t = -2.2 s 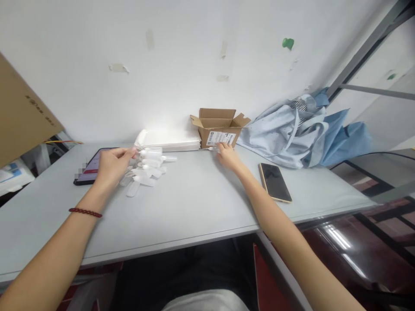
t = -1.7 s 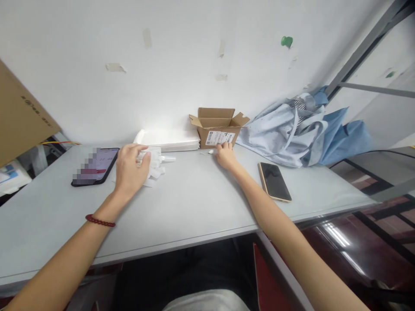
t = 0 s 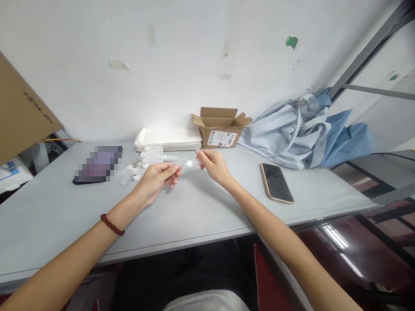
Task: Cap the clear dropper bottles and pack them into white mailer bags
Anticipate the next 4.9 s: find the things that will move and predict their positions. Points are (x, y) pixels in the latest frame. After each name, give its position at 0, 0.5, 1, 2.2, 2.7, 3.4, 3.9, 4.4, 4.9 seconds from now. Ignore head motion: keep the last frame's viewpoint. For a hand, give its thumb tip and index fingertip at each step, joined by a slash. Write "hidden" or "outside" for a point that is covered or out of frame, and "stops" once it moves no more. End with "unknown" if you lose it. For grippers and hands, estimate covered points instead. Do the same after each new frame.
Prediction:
clear dropper bottle: (194, 162) (194, 163) (194, 163) (190, 170) (190, 171) (191, 166) (153, 155) (153, 149) (153, 149)
left hand: (182, 168)/(182, 172) (182, 167)/(182, 173) (182, 168)/(182, 173) (182, 171)/(181, 177) (183, 172)/(181, 180) (178, 162)/(182, 172) (143, 154)/(140, 163) (134, 154)/(131, 163) (145, 138)/(143, 138)
right hand: (196, 150)/(199, 165) (196, 150)/(198, 165) (196, 150)/(199, 165) (194, 159)/(192, 172) (195, 159)/(192, 173) (196, 151)/(195, 168) (192, 150)/(191, 161) (195, 139)/(190, 141) (202, 152)/(197, 153)

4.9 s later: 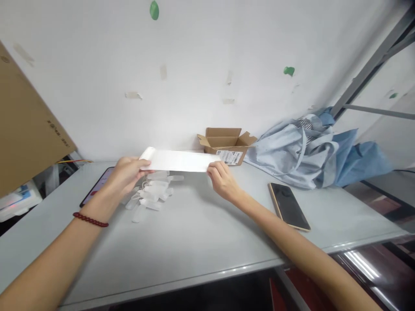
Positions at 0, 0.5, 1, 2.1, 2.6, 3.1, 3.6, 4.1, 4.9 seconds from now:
white bubble mailer bag: (180, 161) (215, 189) (216, 177) (223, 187) (219, 194) (221, 196) (216, 192) (220, 197) (222, 200)
clear dropper bottle: hidden hidden (158, 173) (162, 180) hidden hidden hidden hidden hidden
clear dropper bottle: hidden hidden hidden hidden hidden (159, 183) (175, 182) hidden hidden
left hand: (155, 161)/(153, 161) (188, 191)/(191, 187) (152, 173)/(152, 176) (159, 175)/(159, 176) (184, 192)/(190, 194) (147, 186)/(148, 184) (166, 179)/(159, 180) (179, 193)/(179, 196) (189, 207)/(193, 210)
right hand: (210, 174)/(205, 175) (202, 210)/(200, 175) (212, 194)/(207, 177) (213, 194)/(208, 177) (207, 205)/(199, 188) (208, 209)/(203, 183) (208, 201)/(201, 183) (207, 208)/(201, 185) (208, 215)/(195, 197)

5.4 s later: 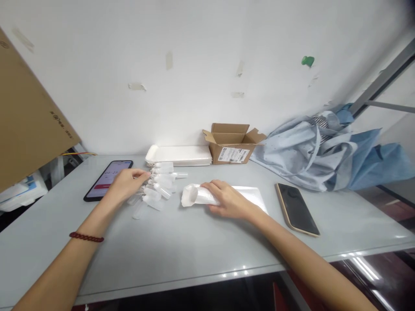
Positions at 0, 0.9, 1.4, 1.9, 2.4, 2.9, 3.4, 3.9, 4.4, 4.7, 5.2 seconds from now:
white bubble mailer bag: (224, 197) (225, 195) (225, 195) (225, 197) (225, 197) (223, 193) (218, 196) (214, 197) (212, 200) (212, 199) (217, 190)
clear dropper bottle: (164, 170) (165, 172) (164, 171) (193, 191) hidden hidden hidden hidden hidden hidden hidden
left hand: (153, 174)/(150, 179) (160, 175)/(155, 174) (157, 172)/(154, 175) (190, 191)/(191, 194) (192, 200)/(200, 205) (186, 187)/(186, 180) (195, 198)/(190, 202) (195, 199)/(191, 201) (190, 199)/(187, 201) (192, 197)/(191, 198) (192, 185)/(191, 198)
right hand: (211, 206)/(201, 189) (212, 204)/(203, 187) (210, 204)/(204, 185) (211, 205)/(201, 188) (210, 207)/(199, 190) (212, 201)/(203, 184) (209, 206)/(199, 188) (209, 200)/(197, 188) (204, 203)/(191, 193) (204, 202)/(191, 191) (209, 193)/(199, 185)

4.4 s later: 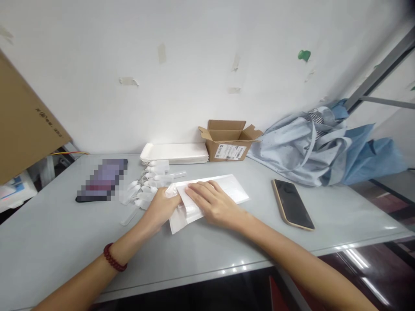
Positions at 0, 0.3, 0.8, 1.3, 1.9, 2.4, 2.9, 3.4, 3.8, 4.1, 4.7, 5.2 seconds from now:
white bubble mailer bag: (207, 198) (208, 197) (213, 188) (225, 184) (223, 174) (222, 180) (224, 177) (218, 174) (218, 172) (231, 165) stops
white bubble mailer bag: (174, 150) (174, 150) (174, 150) (174, 150) (174, 150) (174, 150) (174, 150) (174, 150) (174, 150) (173, 151) (173, 150) (160, 166)
left hand: (186, 197)/(183, 200) (188, 196)/(187, 197) (188, 183)/(187, 197) (194, 198)/(199, 190) (198, 200)/(191, 172) (198, 207)/(202, 188) (198, 207)/(198, 188) (196, 209)/(197, 189) (196, 207)/(198, 189) (195, 207)/(197, 189) (195, 202)/(194, 181) (143, 157)/(158, 154)
right hand: (200, 201)/(187, 191) (201, 201)/(187, 190) (206, 191)/(195, 183) (209, 186)/(202, 189) (205, 177)/(208, 163) (218, 192)/(213, 177) (206, 186)/(206, 170) (229, 180)/(218, 172) (218, 176)/(212, 171) (204, 159)/(199, 159) (203, 152)/(198, 153) (212, 173)/(206, 178)

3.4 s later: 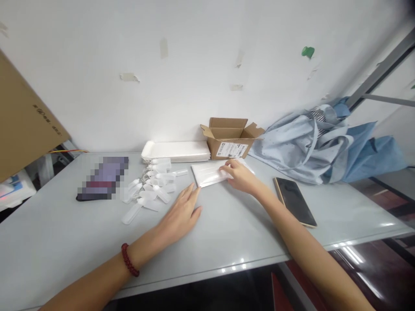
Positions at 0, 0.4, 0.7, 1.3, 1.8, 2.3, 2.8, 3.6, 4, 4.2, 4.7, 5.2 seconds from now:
white bubble mailer bag: (176, 149) (176, 149) (175, 149) (175, 148) (164, 163) (186, 164) (214, 182) (219, 178) (219, 179) (218, 179) (219, 180) (219, 183)
clear dropper bottle: hidden hidden hidden hidden hidden hidden hidden (148, 196) (148, 197) (148, 199) (150, 194) (169, 178)
left hand: (199, 207)/(200, 187) (199, 206)/(200, 187) (198, 205)/(199, 187) (198, 200)/(197, 179) (147, 154)/(161, 151) (159, 168)/(156, 160) (190, 188)/(192, 183) (137, 191)/(137, 193) (133, 199)/(132, 203) (133, 200)/(136, 201) (143, 185)/(142, 188) (163, 176)/(160, 179)
right hand: (231, 178)/(220, 171) (220, 174)/(214, 169) (206, 157)/(201, 157) (205, 150)/(200, 151) (215, 171)/(209, 176) (204, 183)/(202, 172) (200, 202)/(198, 166) (206, 186)/(206, 166) (206, 185)/(206, 168) (206, 186)/(205, 169) (204, 187)/(204, 169) (203, 189)/(202, 168)

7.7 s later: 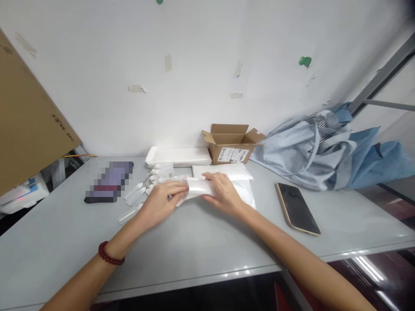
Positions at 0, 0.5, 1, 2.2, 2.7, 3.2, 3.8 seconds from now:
white bubble mailer bag: (217, 190) (215, 189) (216, 188) (216, 186) (216, 187) (215, 188) (210, 198)
clear dropper bottle: (151, 213) (150, 214) (152, 213) (180, 183) hidden hidden hidden
left hand: (186, 193)/(192, 194) (150, 209)/(156, 207) (153, 216)/(155, 211) (179, 187)/(184, 175) (180, 189)/(184, 181) (179, 185)/(175, 173) (185, 202)/(181, 202)
right hand: (201, 195)/(201, 177) (203, 193)/(202, 177) (204, 192)/(203, 177) (204, 191)/(204, 174) (204, 192)/(203, 175) (203, 193)/(203, 176) (195, 206)/(194, 191)

